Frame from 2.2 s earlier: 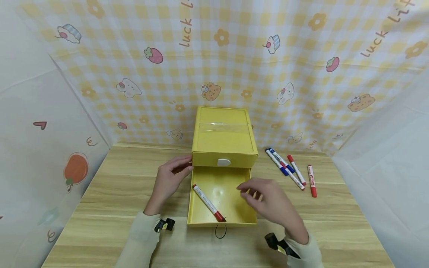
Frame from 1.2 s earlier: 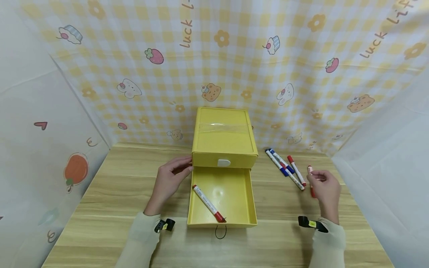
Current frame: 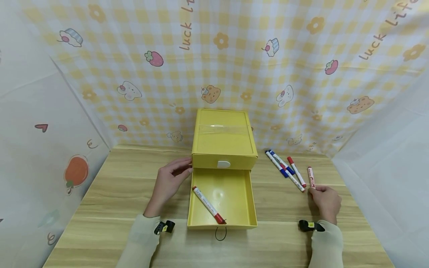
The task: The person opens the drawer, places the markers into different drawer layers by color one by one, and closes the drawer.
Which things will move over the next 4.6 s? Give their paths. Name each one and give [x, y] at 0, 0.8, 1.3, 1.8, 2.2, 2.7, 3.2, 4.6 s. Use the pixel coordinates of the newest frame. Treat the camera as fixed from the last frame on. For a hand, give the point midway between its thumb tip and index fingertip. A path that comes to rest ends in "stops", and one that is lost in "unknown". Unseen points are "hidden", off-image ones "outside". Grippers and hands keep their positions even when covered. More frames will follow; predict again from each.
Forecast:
red-capped marker with red lettering: [312, 182] [305, 168] [290, 162] [282, 165] [266, 176] [238, 187] [229, 189] [216, 195]
right hand: [312, 190] [309, 178] [297, 174] [291, 178] [274, 187] [245, 195] [236, 198] [225, 208]

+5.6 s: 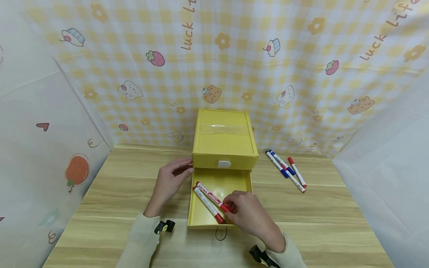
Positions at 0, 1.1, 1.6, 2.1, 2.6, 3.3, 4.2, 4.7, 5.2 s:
white marker with red cap: [294, 179] [294, 179] [294, 179] [294, 179] [294, 179] [293, 179] [286, 166] stops
right hand: [221, 211] [263, 178] [291, 171] [296, 180] [297, 185] [297, 186] [293, 177] stops

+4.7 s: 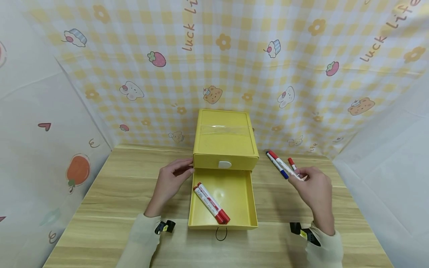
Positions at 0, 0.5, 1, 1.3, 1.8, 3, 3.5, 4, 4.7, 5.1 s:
white marker with red cap: [286, 166] [285, 168] [273, 174] [260, 179] [239, 188] [226, 194] [221, 196] [219, 198] stops
right hand: [293, 177] [293, 180] [282, 185] [270, 190] [248, 196] [235, 200] [231, 206] [227, 210] [245, 190] [273, 173]

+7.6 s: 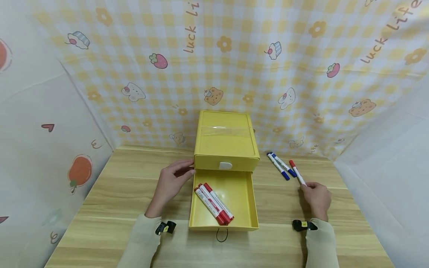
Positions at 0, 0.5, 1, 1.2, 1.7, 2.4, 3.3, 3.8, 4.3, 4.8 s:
white marker with red cap: [298, 175] [298, 171] [289, 163] [288, 163] [289, 162] [264, 174] [227, 184] [223, 190] [222, 193] [222, 194]
right hand: [304, 187] [304, 182] [297, 176] [297, 176] [302, 176] [282, 187] [241, 190] [234, 200] [233, 206] [234, 208]

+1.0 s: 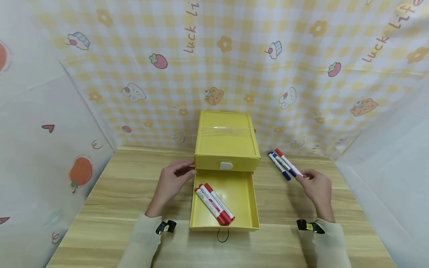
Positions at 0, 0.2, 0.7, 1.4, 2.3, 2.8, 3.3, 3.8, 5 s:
white marker with red cap: [290, 163] [288, 163] [290, 162] [264, 174] [227, 185] [223, 191] [222, 193] stops
right hand: [298, 176] [298, 176] [303, 176] [283, 187] [242, 191] [235, 200] [234, 206] stops

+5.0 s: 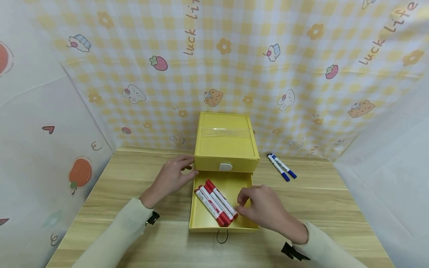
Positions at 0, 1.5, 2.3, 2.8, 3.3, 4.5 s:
yellow drawer with black pull loop: [224, 203] [224, 202] [224, 201] [223, 197] [223, 193] [224, 186]
right hand: [236, 209] [221, 247] [223, 243] [223, 239] [221, 226] [224, 203]

